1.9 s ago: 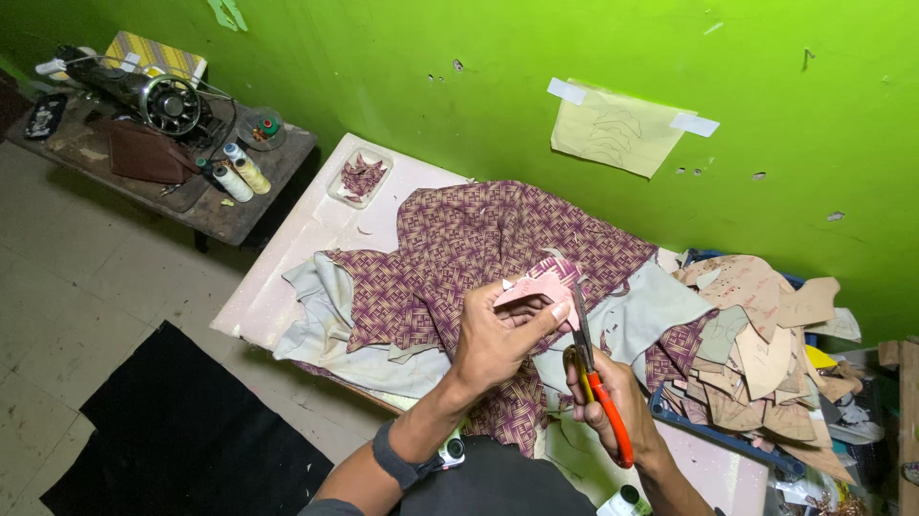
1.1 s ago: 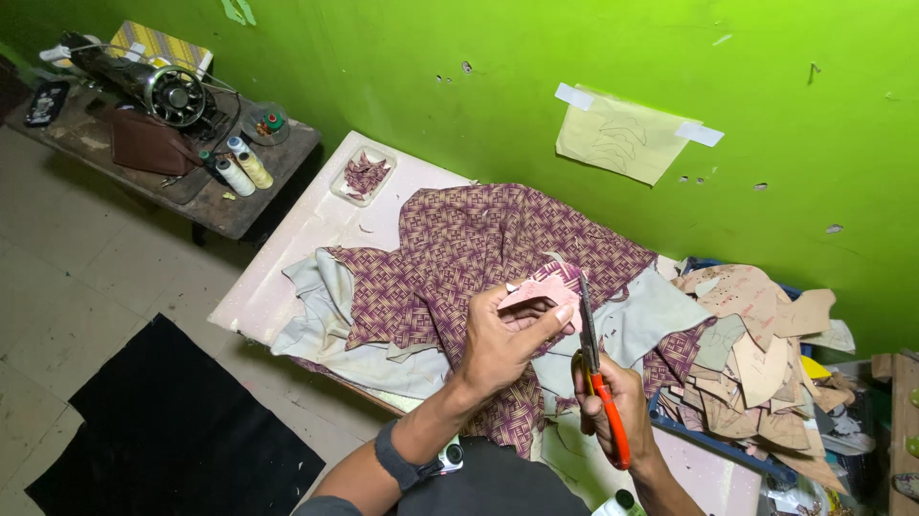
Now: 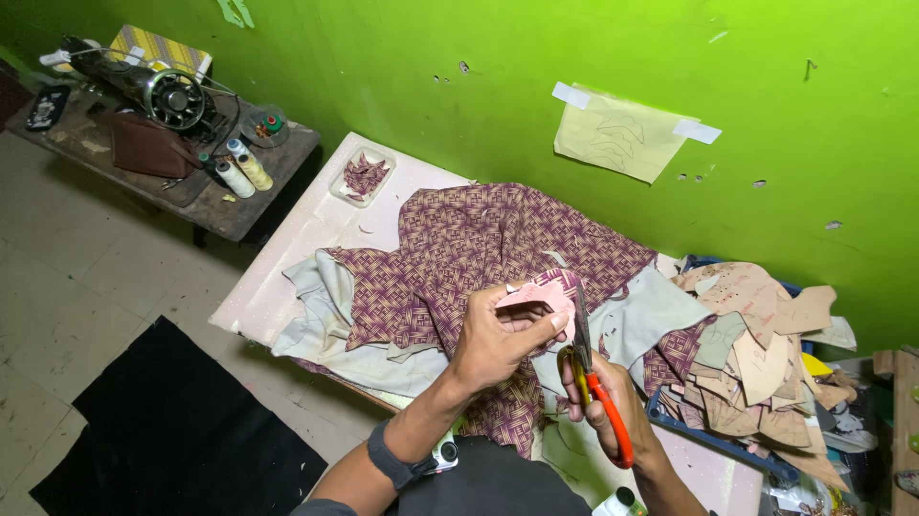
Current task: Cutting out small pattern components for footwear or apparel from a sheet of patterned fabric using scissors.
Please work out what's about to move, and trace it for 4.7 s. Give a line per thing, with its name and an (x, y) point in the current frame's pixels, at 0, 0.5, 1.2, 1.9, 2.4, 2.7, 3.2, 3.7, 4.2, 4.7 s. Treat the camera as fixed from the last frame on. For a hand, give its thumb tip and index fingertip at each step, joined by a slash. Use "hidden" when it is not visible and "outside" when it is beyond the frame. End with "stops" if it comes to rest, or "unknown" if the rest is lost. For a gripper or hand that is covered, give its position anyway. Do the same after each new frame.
scissors with red and yellow handles: (587, 368) (591, 373) (597, 383) (599, 363) (618, 342) (619, 340) (625, 335) (588, 381) (583, 373) (586, 370)
small pink pattern template: (547, 295) (545, 294) (543, 309) (538, 307) (549, 338) (553, 334) (524, 295) (517, 280) (539, 302) (552, 310)
small patterned fabric piece: (557, 280) (553, 278) (560, 300) (547, 294) (574, 337) (577, 337) (535, 284) (528, 268) (548, 296) (563, 301)
left hand: (558, 317)/(559, 303) (559, 319)/(560, 307) (552, 336)/(551, 330) (540, 329)/(538, 322) (553, 366)/(553, 354) (561, 363)/(561, 337) (529, 304)/(525, 287) (519, 289)/(516, 272) (542, 311)/(535, 293) (556, 322)/(553, 309)
right hand: (598, 407)/(568, 383) (608, 409)/(579, 397) (608, 434)/(595, 402) (575, 385)/(603, 373) (569, 358)/(592, 346) (569, 356)/(594, 346) (590, 347)/(604, 353) (598, 401)/(587, 409) (585, 391)/(574, 395) (584, 406)/(572, 378)

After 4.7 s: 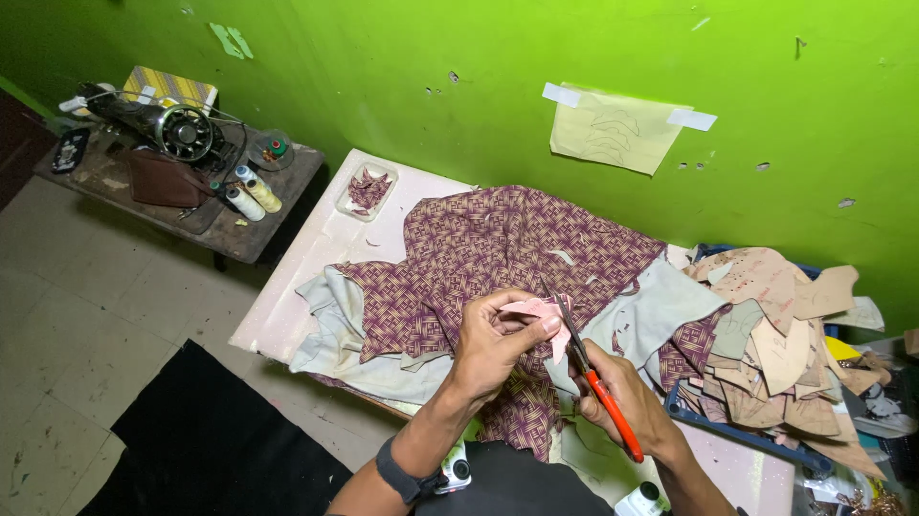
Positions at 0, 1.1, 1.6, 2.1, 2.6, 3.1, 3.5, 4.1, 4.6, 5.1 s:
scissors with red and yellow handles: (587, 370) (591, 374) (592, 372) (595, 374) (599, 381) (602, 388) (606, 391) (601, 383) (599, 379) (593, 377)
small pink pattern template: (547, 312) (549, 319) (557, 320) (551, 319) (550, 320) (545, 331) (549, 334) (552, 325) (551, 316) (553, 307)
left hand: (552, 324)/(548, 311) (552, 329)/(552, 314) (560, 326)/(559, 320) (553, 328)/(557, 314) (553, 330)/(558, 319) (546, 344)/(551, 329) (548, 348)/(551, 332) (546, 333)/(546, 328) (544, 327)/(538, 319) (545, 319)/(541, 307)
right hand: (584, 406)/(577, 378) (594, 415)/(576, 381) (595, 412)/(577, 387) (606, 412)/(583, 392) (614, 418)/(590, 398) (616, 428)/(604, 409) (617, 433)/(607, 404) (618, 424)/(599, 401) (607, 422)/(602, 400) (602, 411)/(577, 392)

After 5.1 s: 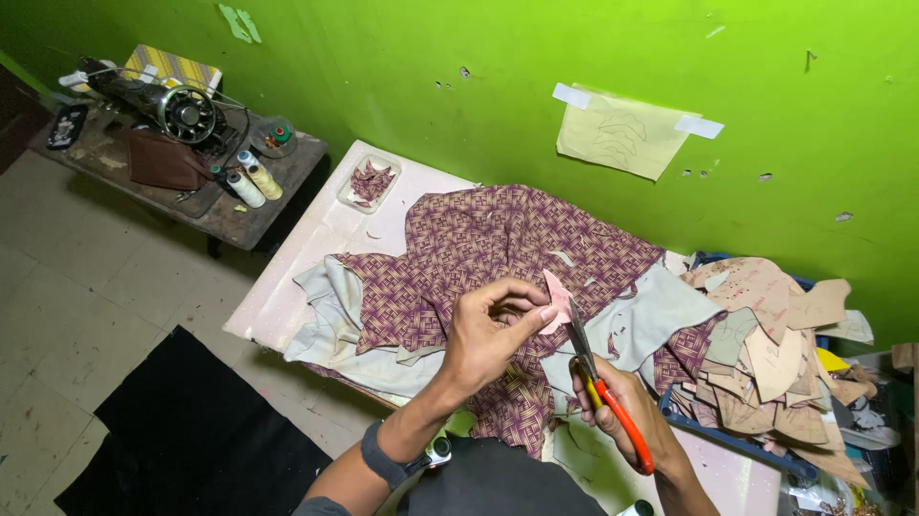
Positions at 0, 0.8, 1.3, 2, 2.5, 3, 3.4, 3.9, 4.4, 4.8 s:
scissors with red and yellow handles: (593, 374) (592, 370) (600, 377) (639, 359) (635, 337) (635, 332) (636, 329) (632, 330) (597, 376) (586, 379)
small pink pattern template: (559, 302) (548, 292) (549, 290) (543, 288) (574, 323) (576, 321) (575, 322) (566, 321) (536, 298) (525, 289)
small patterned fabric piece: hidden hidden hidden (537, 270) (576, 306) hidden hidden hidden (545, 288) (532, 278)
left hand: (550, 314)/(546, 301) (541, 304)/(532, 273) (540, 305)/(540, 281) (528, 298)/(527, 273) (559, 328)/(560, 300) (558, 331)/(560, 301) (559, 328)/(559, 302) (562, 329)/(562, 313) (538, 301)/(533, 289) (526, 287)/(518, 275)
right hand: (603, 406)/(576, 389) (596, 402)/(573, 383) (594, 413)/(583, 390) (595, 357)/(618, 358) (586, 335)/(610, 332) (584, 331)/(608, 328) (584, 333)/(605, 328) (582, 335)/(602, 328) (585, 396)/(586, 382) (594, 397)/(580, 408)

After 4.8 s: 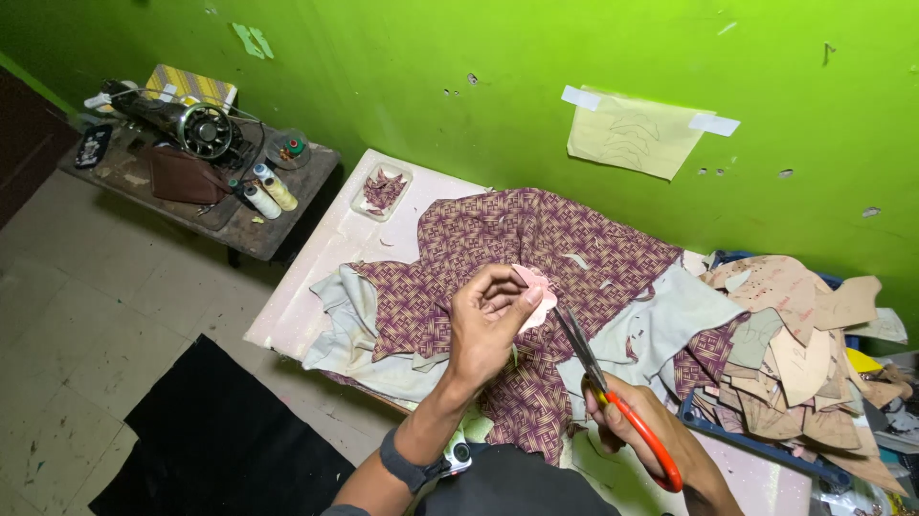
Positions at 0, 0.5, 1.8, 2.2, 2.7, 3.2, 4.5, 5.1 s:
scissors with red and yellow handles: (602, 386) (602, 379) (603, 376) (611, 371) (607, 382) (609, 382) (593, 403) (578, 428)
small pink pattern template: (537, 295) (558, 317) (571, 330) (569, 325) (569, 328) (569, 328) (538, 383) (515, 365)
small patterned fabric piece: (544, 284) (564, 303) (578, 313) (576, 312) (577, 318) hidden hidden (509, 348)
left hand: (538, 293)/(530, 282) (556, 318)/(551, 307) (570, 330)/(563, 322) (565, 328)/(561, 316) (565, 335)/(561, 321) (565, 335)/(564, 322) (537, 388)/(532, 384) (509, 373)/(507, 370)
right hand: (610, 403)/(596, 415) (607, 400)/(594, 403) (605, 410)/(592, 396) (603, 397)/(598, 400) (615, 414)/(594, 399) (616, 416)/(604, 404) (601, 426)/(609, 407) (517, 383)/(514, 361)

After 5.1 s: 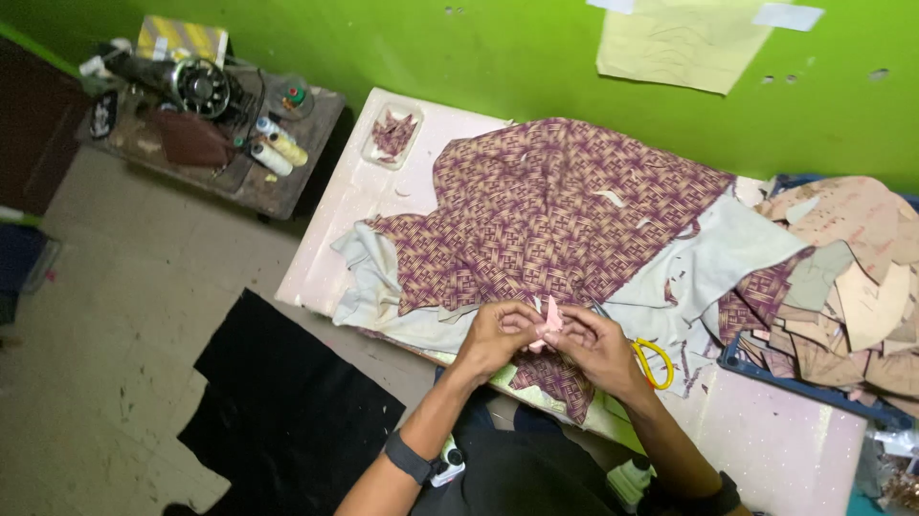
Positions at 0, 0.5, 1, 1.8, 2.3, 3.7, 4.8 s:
small pink pattern template: (550, 321) (449, 270) (375, 214) (371, 173) (347, 190) (602, 346) (556, 295)
small patterned fabric piece: (541, 308) (456, 255) (379, 213) (339, 149) (367, 134) stops
large purple patterned fabric sheet: (538, 219) (538, 219) (538, 219) (538, 219) (538, 219) (521, 181) (531, 216)
left hand: (544, 331)/(541, 327) (427, 275)/(437, 268) (352, 223)/(349, 208) (326, 159)/(335, 163) (347, 191)/(350, 195) (507, 280)/(505, 275) (432, 249)/(418, 246)
right hand: (552, 341)/(549, 316) (461, 276)/(459, 266) (393, 222)/(392, 214) (376, 168)/(379, 167) (374, 174)/(379, 174) (609, 330)/(605, 326) (575, 282)/(568, 276)

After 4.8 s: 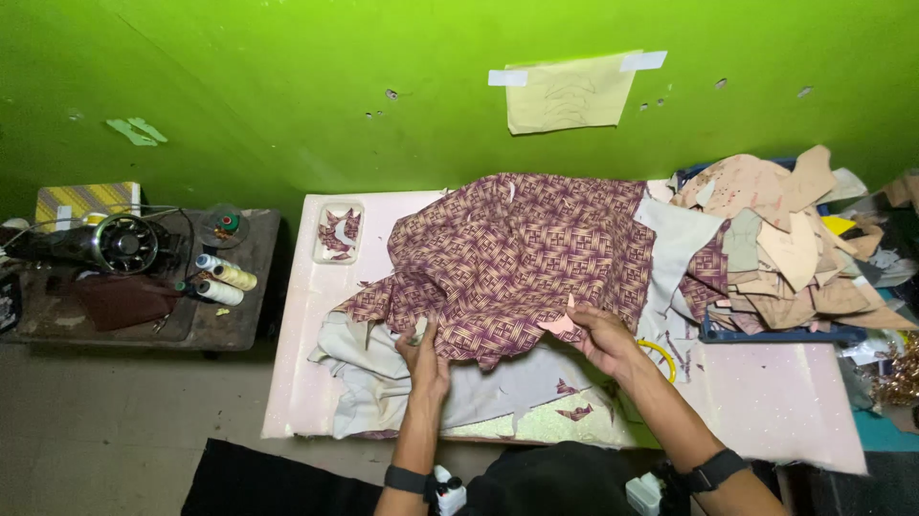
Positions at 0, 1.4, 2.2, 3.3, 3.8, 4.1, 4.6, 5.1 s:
small pink pattern template: (560, 327) (522, 358) (513, 363) (511, 371) (509, 369) (507, 365) (502, 360) (501, 359)
left hand: (436, 320)/(419, 322) (502, 378)/(493, 348) (506, 388)/(494, 351) (491, 354)/(496, 345) (512, 371)/(507, 350) (505, 369)/(497, 346) (504, 364)/(498, 344) (502, 361)/(492, 338)
right hand: (573, 310)/(565, 307) (536, 352)/(535, 331) (530, 359)/(534, 352) (525, 366)/(530, 363) (522, 366)/(532, 364) (519, 385)/(530, 344) (529, 382)/(519, 362) (531, 378)/(519, 359)

